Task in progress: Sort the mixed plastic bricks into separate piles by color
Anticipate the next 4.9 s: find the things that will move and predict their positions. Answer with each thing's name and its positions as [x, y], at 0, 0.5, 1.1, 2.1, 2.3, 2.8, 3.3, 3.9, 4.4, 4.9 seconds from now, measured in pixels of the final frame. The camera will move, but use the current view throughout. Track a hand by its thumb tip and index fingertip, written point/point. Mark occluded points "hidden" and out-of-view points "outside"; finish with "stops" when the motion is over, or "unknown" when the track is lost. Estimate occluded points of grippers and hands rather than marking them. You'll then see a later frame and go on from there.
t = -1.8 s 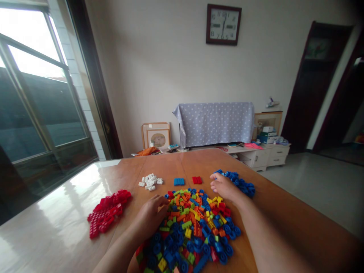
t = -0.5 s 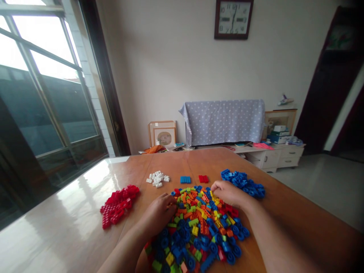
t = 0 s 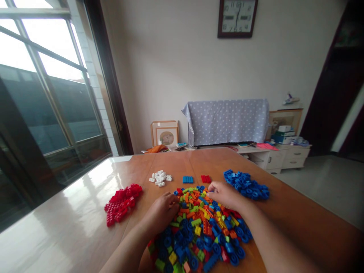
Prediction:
left hand: [177, 205]/[180, 205] [178, 203]/[180, 203] [178, 204]/[180, 203] [173, 203]/[174, 201] [174, 201]/[177, 200] [174, 201]/[175, 189] [174, 204]/[179, 201] [176, 204]/[183, 198] [180, 204]/[185, 196] [186, 207]/[191, 197]
right hand: [209, 195]/[210, 194] [207, 194]/[205, 193] [207, 207]/[209, 206] [207, 209]/[207, 209] [207, 203]/[207, 204] [204, 198]/[205, 200] [208, 198]/[207, 199] [205, 202]/[205, 204] [205, 200]/[207, 204] [189, 202]/[193, 205]

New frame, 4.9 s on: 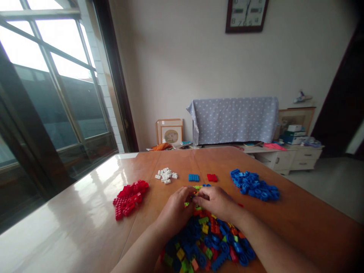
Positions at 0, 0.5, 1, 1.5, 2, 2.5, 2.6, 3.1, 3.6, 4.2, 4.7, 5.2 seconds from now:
small blue brick: [194, 195] [243, 174] hidden hidden hidden hidden hidden hidden hidden hidden hidden hidden
left hand: [194, 204]/[199, 194] [191, 198]/[194, 192] [188, 198]/[191, 194] [174, 194]/[177, 192] stops
right hand: [197, 199]/[200, 203] [244, 173]/[244, 173] [249, 173]/[247, 171] [211, 196]/[212, 199] [216, 200]/[216, 201] [214, 198]/[214, 198] [211, 194]/[212, 193] [202, 179]/[204, 181] [199, 178]/[202, 181] [196, 177]/[199, 177] [195, 182]/[196, 184] [194, 192]/[190, 195]

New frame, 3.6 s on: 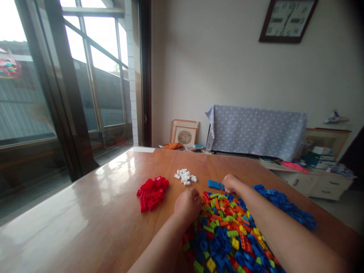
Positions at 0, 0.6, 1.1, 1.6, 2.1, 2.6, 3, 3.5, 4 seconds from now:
left hand: [198, 198]/[198, 197] [198, 198]/[199, 199] [196, 197]/[199, 196] [196, 198]/[200, 196] [196, 196]/[198, 194] [200, 199]/[203, 192] [207, 204]/[212, 203] [212, 204]/[215, 204] [208, 201]/[211, 201]
right hand: [220, 185]/[223, 189] [217, 184]/[219, 184] [217, 188]/[218, 191] [220, 199]/[215, 201] [224, 194]/[219, 194] unknown

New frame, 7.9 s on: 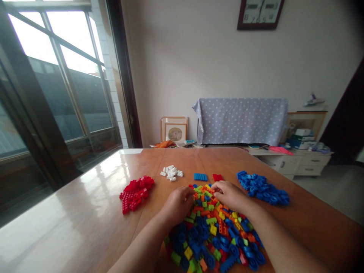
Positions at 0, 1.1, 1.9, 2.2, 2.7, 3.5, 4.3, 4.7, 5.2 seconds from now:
left hand: [194, 197]/[197, 197] [189, 191]/[190, 190] [193, 194]/[195, 195] [178, 190]/[178, 189] [174, 191]/[175, 192] [176, 194]/[178, 194] [192, 197]/[195, 188] [193, 196]/[195, 192] [190, 196]/[192, 195]
right hand: [217, 194]/[212, 191] [216, 194]/[213, 193] [209, 194]/[208, 195] [214, 186]/[217, 191] [216, 186]/[217, 191] [214, 188]/[215, 191] [212, 190]/[210, 192] stops

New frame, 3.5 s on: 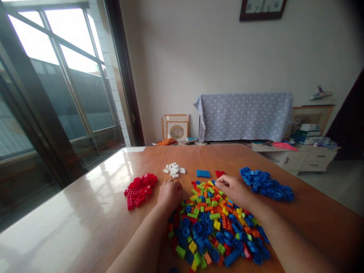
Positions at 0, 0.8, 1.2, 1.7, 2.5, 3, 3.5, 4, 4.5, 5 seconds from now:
lime green brick: hidden hidden hidden hidden hidden hidden [199, 194] [184, 184] hidden hidden
left hand: [179, 190]/[181, 191] [195, 193]/[197, 184] [196, 193]/[198, 189] [193, 192]/[195, 191] [189, 188]/[190, 183] [201, 197]/[206, 195] [205, 197]/[208, 189] [182, 185]/[182, 185] [179, 187]/[181, 184] [179, 186]/[179, 184]
right hand: [217, 184]/[218, 188] [215, 186]/[213, 188] [215, 186]/[213, 188] [215, 187]/[214, 189] [222, 183]/[220, 184] [216, 189]/[216, 188] [213, 191]/[210, 191] [211, 188]/[209, 184] [214, 185]/[212, 186] [217, 184]/[214, 186]

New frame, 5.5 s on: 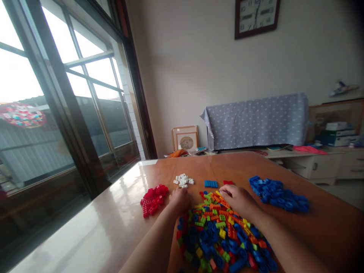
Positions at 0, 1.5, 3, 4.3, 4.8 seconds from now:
left hand: [188, 196]/[188, 197] [195, 184]/[195, 184] [189, 190]/[190, 185] [185, 192]/[186, 187] [200, 195]/[205, 190]

